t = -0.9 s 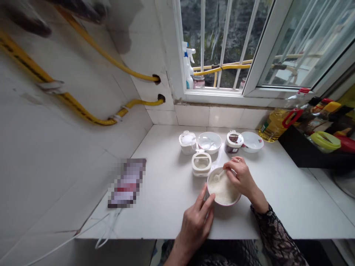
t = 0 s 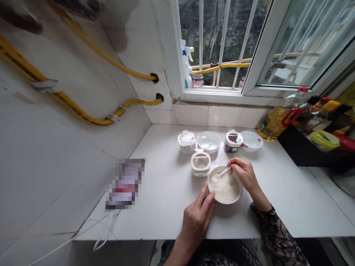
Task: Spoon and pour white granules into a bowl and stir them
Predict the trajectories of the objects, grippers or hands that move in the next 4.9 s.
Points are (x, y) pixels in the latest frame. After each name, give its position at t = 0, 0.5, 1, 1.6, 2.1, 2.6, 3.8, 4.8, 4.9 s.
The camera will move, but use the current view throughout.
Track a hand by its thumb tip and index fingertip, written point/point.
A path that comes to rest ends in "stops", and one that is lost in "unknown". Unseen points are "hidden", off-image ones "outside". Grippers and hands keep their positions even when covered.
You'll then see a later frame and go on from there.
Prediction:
small white plastic spoon: (220, 174) (222, 168) (208, 163) (220, 176) (220, 177) (222, 176) (224, 170) (222, 175) (222, 175)
right hand: (231, 164)/(228, 167) (233, 160)/(230, 161) (223, 166)/(214, 167) (228, 168)/(223, 172) (228, 170)/(224, 174) (232, 166)/(229, 168) (236, 161)/(231, 164) (233, 165)/(229, 169) (233, 165)/(229, 168)

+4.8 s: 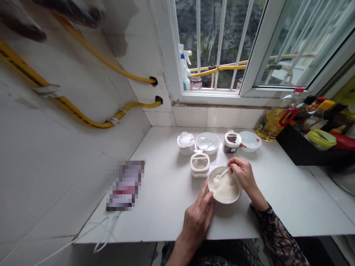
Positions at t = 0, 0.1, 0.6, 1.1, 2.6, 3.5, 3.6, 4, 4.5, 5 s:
small white plastic spoon: (221, 175) (221, 175) (217, 161) (218, 164) (222, 174) (219, 164) (222, 170) (218, 177) stops
right hand: (232, 165)/(228, 169) (232, 165)/(228, 168) (231, 156)/(227, 157) (231, 160)/(226, 162) (232, 164)/(229, 165) (232, 160)/(226, 163) (232, 162)/(227, 166) (227, 167)/(223, 171) (227, 168)/(223, 172) (231, 165)/(227, 169)

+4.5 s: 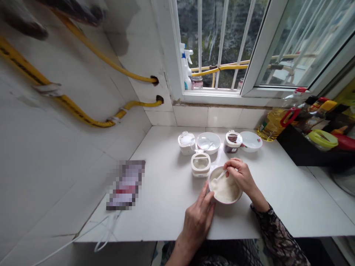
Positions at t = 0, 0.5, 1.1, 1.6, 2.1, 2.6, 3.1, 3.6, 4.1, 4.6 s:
small white plastic spoon: (220, 177) (222, 176) (223, 176) (224, 172) (208, 165) (219, 176) (222, 175) (221, 166) (206, 164) (219, 178)
right hand: (228, 168)/(224, 172) (232, 165)/(228, 169) (233, 165)/(229, 168) (234, 162)/(231, 163) (220, 163)/(213, 166) (226, 168)/(221, 172) (231, 165)/(228, 167) (233, 158)/(229, 159) (221, 166)/(212, 168) (224, 171)/(220, 176)

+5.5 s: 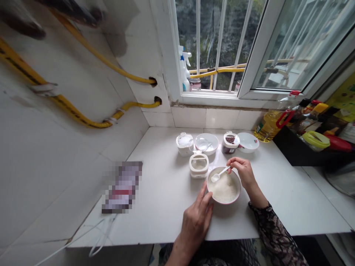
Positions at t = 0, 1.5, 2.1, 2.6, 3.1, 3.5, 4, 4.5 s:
small white plastic spoon: (220, 174) (219, 176) (221, 175) (213, 158) (220, 172) (218, 179) (221, 177) (221, 176)
right hand: (231, 164)/(228, 165) (229, 166)/(225, 169) (230, 165)/(227, 166) (227, 156)/(223, 157) (231, 163)/(226, 167) (225, 170)/(222, 175) (230, 165)/(226, 168) (230, 165)/(227, 167)

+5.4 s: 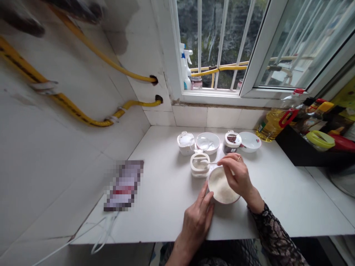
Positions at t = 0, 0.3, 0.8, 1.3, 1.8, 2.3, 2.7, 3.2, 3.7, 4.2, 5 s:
small white plastic spoon: (210, 163) (225, 178) (224, 179) (223, 175) (208, 163) (223, 175) (220, 177) (221, 178) (221, 176) (216, 160) (218, 179)
right hand: (226, 165)/(217, 167) (232, 170)/(228, 175) (232, 167)/(228, 170) (233, 164)/(230, 166) (221, 163)/(214, 164) (231, 168)/(226, 172) (229, 168)/(225, 172) (229, 167)/(225, 172) (231, 166)/(227, 170) (229, 157)/(226, 157) (225, 171)/(221, 176)

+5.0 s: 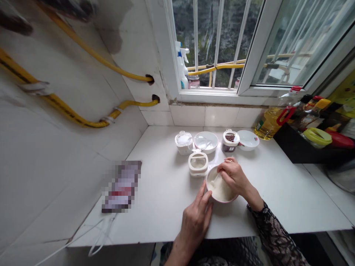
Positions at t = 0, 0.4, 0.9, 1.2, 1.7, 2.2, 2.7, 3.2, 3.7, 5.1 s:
small white plastic spoon: (217, 177) (220, 174) (219, 168) (208, 157) (220, 171) (219, 176) (221, 172) (205, 163) (218, 176) (215, 165)
right hand: (223, 169)/(219, 174) (230, 164)/(226, 167) (230, 159)/(227, 161) (221, 158)/(216, 159) (230, 163)/(225, 167) (229, 165)/(225, 168) (231, 163)/(228, 164) (219, 163)/(211, 165) (225, 167)/(221, 172) (227, 158)/(225, 160)

